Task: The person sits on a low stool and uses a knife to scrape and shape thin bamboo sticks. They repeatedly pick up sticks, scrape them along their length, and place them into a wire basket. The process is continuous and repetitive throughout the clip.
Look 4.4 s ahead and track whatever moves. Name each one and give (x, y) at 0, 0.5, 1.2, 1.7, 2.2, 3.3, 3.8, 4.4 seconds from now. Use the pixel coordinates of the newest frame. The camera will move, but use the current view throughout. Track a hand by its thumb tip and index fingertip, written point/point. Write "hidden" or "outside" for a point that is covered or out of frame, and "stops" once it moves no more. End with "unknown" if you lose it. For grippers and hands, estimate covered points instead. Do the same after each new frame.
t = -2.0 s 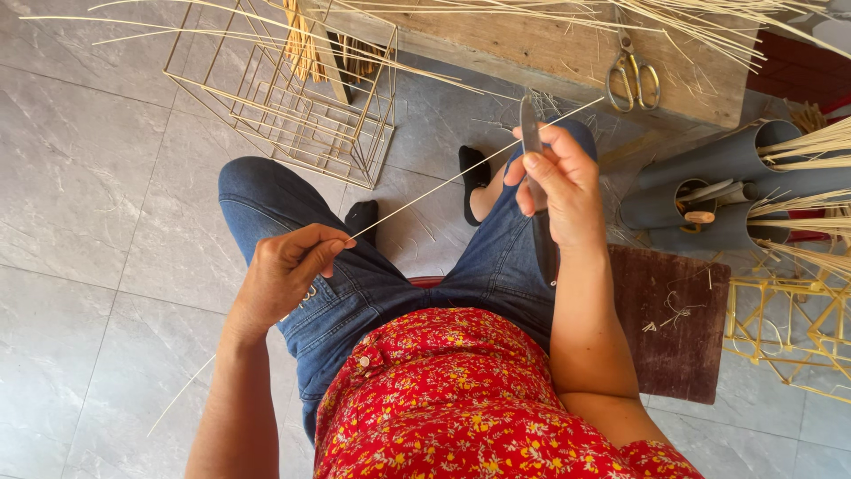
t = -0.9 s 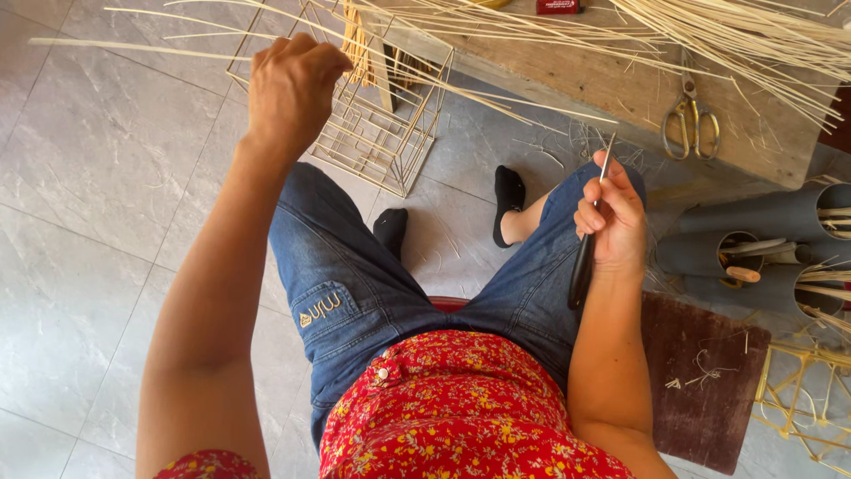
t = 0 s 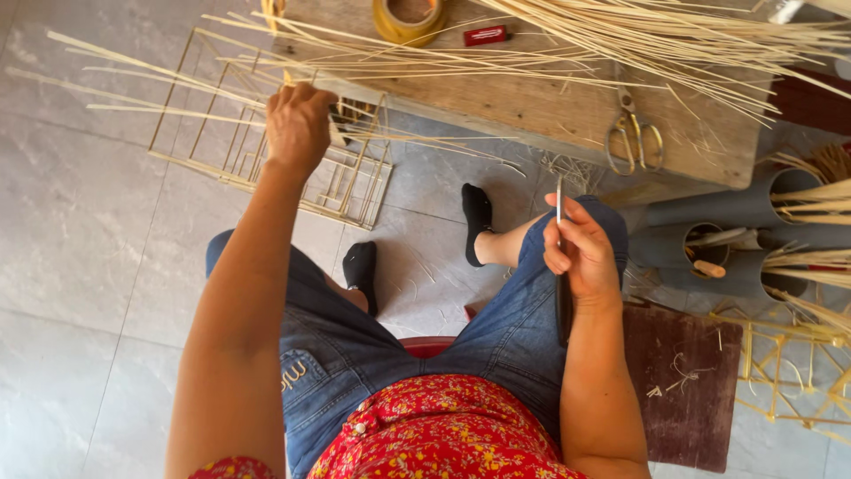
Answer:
knife with black handle: (561, 258) (552, 192) (547, 176) (541, 180) (526, 192) (468, 282) (525, 261) (603, 250)
thin bamboo stick: (282, 110) (297, 99) hidden hidden hidden hidden hidden hidden
thin bamboo stick: hidden hidden hidden outside outside (490, 192) (471, 230) (413, 287)
left hand: (323, 105)/(335, 100) (390, 51)/(392, 42) (536, 10)/(539, 9) outside outside (383, 286)/(391, 284) (337, 325)/(345, 322) (321, 342)/(327, 336)
right hand: (564, 221)/(550, 197) (564, 146)/(558, 132) (555, 128)/(545, 116) (547, 136)/(538, 124) (533, 142)/(526, 131) (445, 257)/(439, 223) (515, 224)/(506, 198) (610, 211)/(611, 183)

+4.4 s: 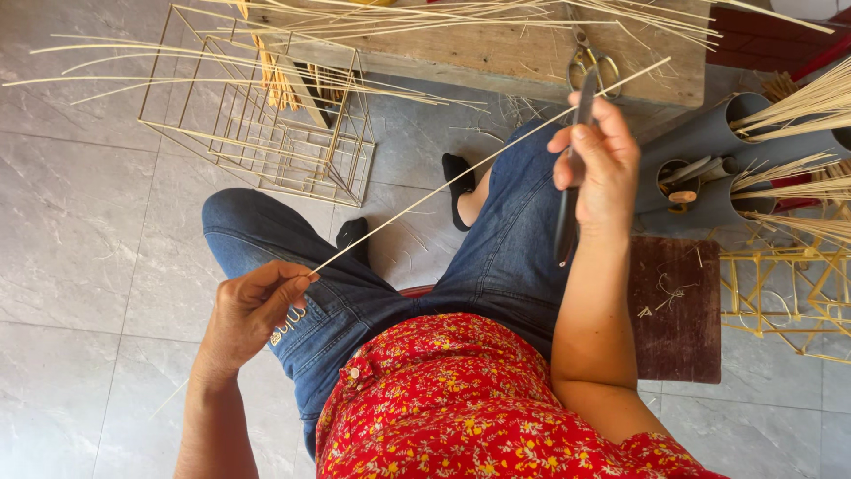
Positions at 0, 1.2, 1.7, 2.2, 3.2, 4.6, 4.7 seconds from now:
knife with black handle: (574, 169) (478, 213) (504, 205) (620, 181) (485, 204) (640, 174) (647, 166)
thin bamboo stick: (392, 218) (429, 163) (428, 172) (392, 187) (443, 171) (379, 215) (361, 190)
left hand: (306, 280)/(313, 276) (354, 241)/(362, 240) (357, 243)/(365, 244) (350, 243)/(362, 243) (329, 274)/(345, 280) (281, 291)/(296, 296) (274, 280)/(290, 284)
right hand: (577, 127)/(577, 100) (465, 196)/(470, 136) (490, 179)/(494, 124) (638, 133)/(691, 87) (469, 175)/(468, 142) (655, 124)/(675, 93) (665, 123)/(689, 88)

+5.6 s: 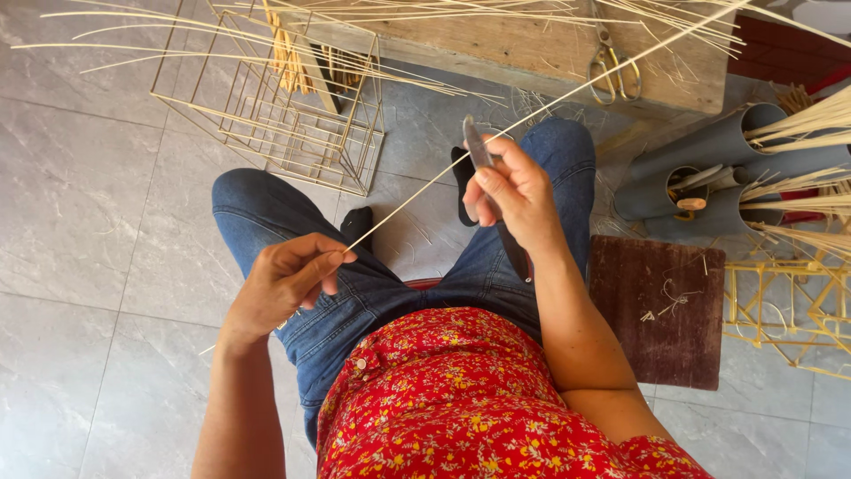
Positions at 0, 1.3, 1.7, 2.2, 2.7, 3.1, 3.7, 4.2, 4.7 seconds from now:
knife with black handle: (496, 198) (596, 190) (440, 227) (532, 190) (592, 182) (563, 204) (485, 205) (589, 182) (469, 280)
thin bamboo stick: (455, 162) (371, 167) (419, 178) (425, 185) (371, 214) (374, 163) (413, 182) (340, 170) (279, 113)
left hand: (337, 254)/(351, 260) (306, 229)/(322, 234) (353, 225)/(366, 233) (301, 252)/(316, 256) (264, 262)/(278, 263) (288, 232)/(301, 235) (336, 227)/(348, 235) (288, 213)/(305, 219) (252, 134)/(245, 109)
right hand: (481, 170)/(473, 145) (596, 137)/(597, 105) (421, 211)/(408, 179) (521, 156)/(518, 127) (597, 140)/(601, 114) (561, 154)/(561, 120) (467, 172)/(460, 146) (589, 138)/(597, 99) (442, 254)/(413, 226)

